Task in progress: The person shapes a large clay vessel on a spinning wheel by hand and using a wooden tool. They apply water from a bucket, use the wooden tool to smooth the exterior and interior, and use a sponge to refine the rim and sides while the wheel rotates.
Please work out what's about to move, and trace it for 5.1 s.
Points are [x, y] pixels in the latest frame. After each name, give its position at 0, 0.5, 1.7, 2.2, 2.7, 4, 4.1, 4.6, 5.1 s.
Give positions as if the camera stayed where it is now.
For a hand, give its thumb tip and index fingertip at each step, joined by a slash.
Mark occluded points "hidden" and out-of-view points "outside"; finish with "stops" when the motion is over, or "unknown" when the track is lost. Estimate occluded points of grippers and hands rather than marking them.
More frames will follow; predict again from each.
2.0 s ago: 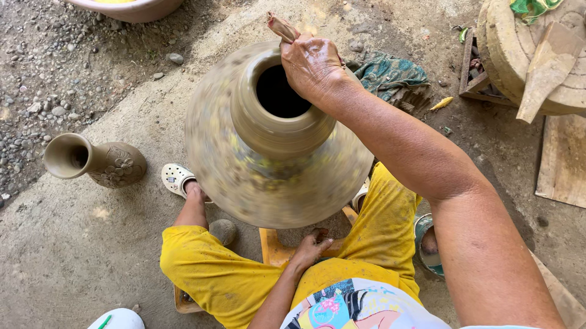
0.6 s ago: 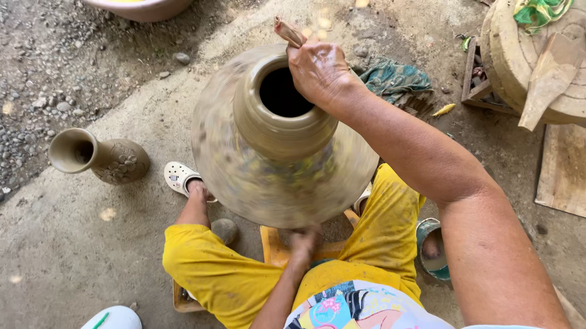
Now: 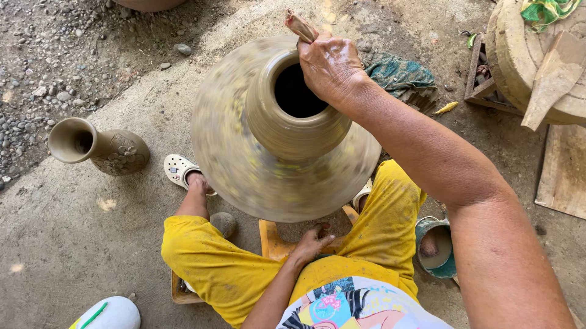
left hand: [333, 238]/[328, 226] [335, 238]/[329, 227] [333, 240]/[327, 227] [303, 221]/[302, 215] [292, 213]/[301, 223] [334, 235]/[330, 227] stops
right hand: [315, 58]/[316, 42] [309, 55]/[306, 31] [307, 56]/[307, 35] [310, 59]/[309, 42] [308, 56]/[309, 36] [316, 55]/[311, 43] [315, 58]/[310, 43] [326, 57]/[321, 43] [318, 55]/[312, 36]

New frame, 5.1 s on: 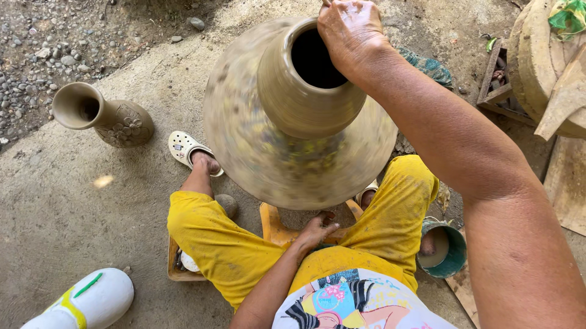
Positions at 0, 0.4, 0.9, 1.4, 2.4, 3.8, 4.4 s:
large wet clay vessel: [311, 78] [309, 85] [313, 77] [277, 61] [277, 61] [277, 61] [290, 82]
round pottery wheel: [300, 115] [300, 113] [296, 112] [280, 100] [296, 98] [291, 108] [284, 114]
pink patterned cloth: [328, 3] [328, 7] outside [513, 98] [419, 221] stops
flat reddish scraper tool: hidden hidden hidden hidden hidden [419, 268] [413, 101]
left hand: [338, 225]/[334, 216] [338, 224]/[333, 215] [336, 224]/[333, 214] [317, 218]/[315, 212] [312, 222]/[307, 214] [325, 231]/[317, 219] [279, 206]/[250, 213]
right hand: [344, 36]/[340, 16] [345, 46]/[343, 31] [345, 37]/[345, 21] [509, 125]/[515, 109] [398, 239]/[409, 228] [404, 275]/[430, 274] [400, 107]/[420, 89]

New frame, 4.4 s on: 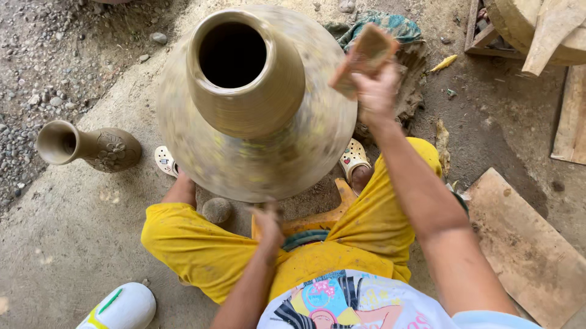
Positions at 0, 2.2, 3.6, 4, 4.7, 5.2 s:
large wet clay vessel: [245, 75] [242, 90] [240, 84] [241, 74] [241, 80] [242, 79]
round pottery wheel: [256, 106] [269, 94] [270, 89] [276, 87] [274, 86] [270, 90]
flat reddish scraper tool: [364, 60] [302, 76] [296, 77] stops
left hand: [270, 198]/[249, 209] [253, 94]/[268, 100] [251, 95]/[255, 97] [256, 89]/[270, 85] [253, 89]/[261, 84] [252, 95]/[261, 91]
right hand: [352, 72]/[368, 45] [300, 84]/[300, 69] [304, 89]/[299, 63] stops

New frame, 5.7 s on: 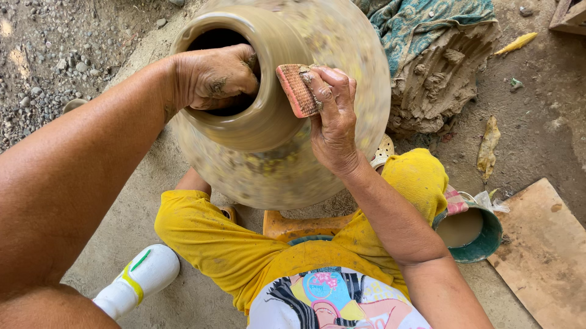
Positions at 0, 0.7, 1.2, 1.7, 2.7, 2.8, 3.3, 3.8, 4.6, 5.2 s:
large wet clay vessel: [244, 80] [246, 84] [256, 80] [256, 76] [256, 86] [254, 86] [256, 81] [255, 76] [246, 91] [242, 87]
round pottery wheel: [282, 101] [283, 92] [289, 90] [291, 92] [288, 92] [287, 92] [286, 94] [287, 98] [270, 101] [257, 103]
flat reddish scraper tool: [299, 90] [293, 94] [291, 95] [288, 94] [291, 99] [290, 101] [287, 97] [286, 99] [293, 100] [292, 100]
left hand: [263, 98]/[282, 87] [258, 93]/[268, 88] [255, 98]/[274, 90] [256, 100]/[275, 93] [250, 103]/[265, 99] [251, 103]/[273, 97] [245, 100]/[283, 87] [238, 101]/[283, 79] [236, 107]/[281, 86] [230, 101]/[279, 79]
right hand: [311, 103]/[306, 73] [308, 108]/[299, 77] [306, 108]/[302, 76] [306, 110]/[299, 77] [306, 109]/[298, 81] [306, 110]/[298, 82] [305, 109]/[296, 79] [311, 111]/[296, 79] [309, 109]/[294, 83] [307, 109]/[294, 84]

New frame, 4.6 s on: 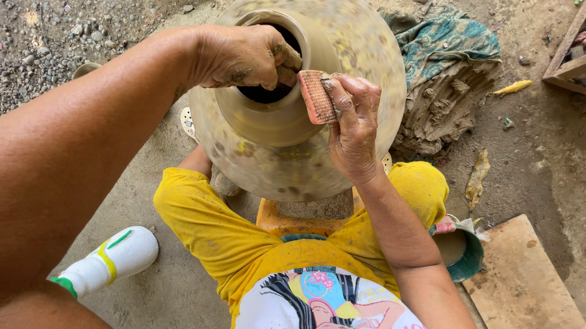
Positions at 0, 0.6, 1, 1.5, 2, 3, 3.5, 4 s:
large wet clay vessel: [277, 80] [276, 75] [278, 71] [276, 64] [269, 62] [281, 42] [298, 26] [291, 34]
round pottery wheel: [297, 94] [285, 94] [285, 96] [285, 93] [284, 89] [294, 73] [300, 74] [303, 69]
flat reddish scraper tool: [320, 97] [318, 97] [318, 97] [319, 100] [345, 72] [337, 88] [353, 76] [348, 97]
left hand: [265, 94]/[309, 82] [261, 87]/[309, 75] [253, 82]/[302, 73] [251, 85]/[297, 81] [142, 71]/[96, 64] [333, 185]/[330, 179] [339, 191]/[337, 179] [343, 193]/[342, 180]
right hand: [331, 109]/[326, 80] [329, 108]/[326, 80] [327, 107]/[325, 80] [332, 100]/[332, 83] [337, 79]/[338, 56] [330, 95]/[340, 69] [344, 81]/[365, 55] [339, 99]/[355, 76]

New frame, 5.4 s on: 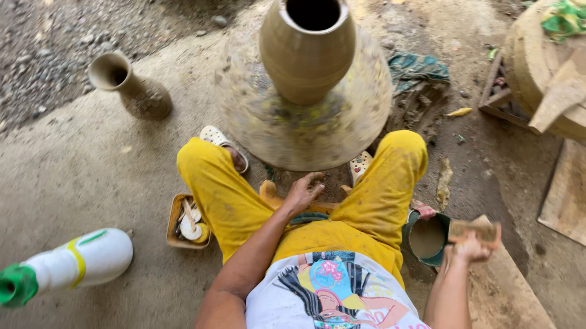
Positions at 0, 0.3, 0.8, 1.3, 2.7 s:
large wet clay vessel: [308, 46] [301, 43] [308, 44] [306, 50] [286, 59]
round pottery wheel: [304, 90] [293, 81] [291, 73] [293, 85] [308, 61]
flat reddish scraper tool: [474, 233] [488, 220] [397, 50] [361, 55] hidden
left hand: [324, 187]/[323, 175] [315, 174]/[314, 159] [281, 152]/[252, 156] [319, 193]/[318, 184] [237, 88]/[237, 75]
right hand: [478, 228]/[494, 221] [510, 227]/[509, 212] [395, 53]/[407, 37] [356, 59]/[361, 43] [407, 83]/[396, 74]

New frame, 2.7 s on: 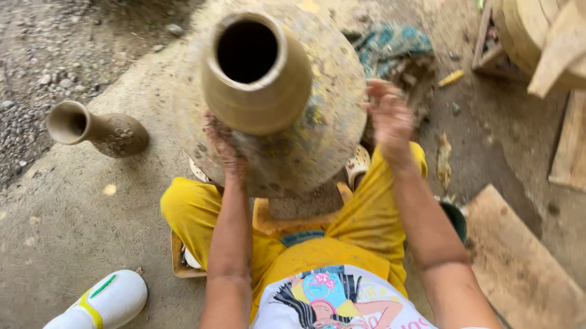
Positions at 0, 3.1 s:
large wet clay vessel: [256, 75] [30, 38]
right hand: [391, 100]/[378, 89] outside

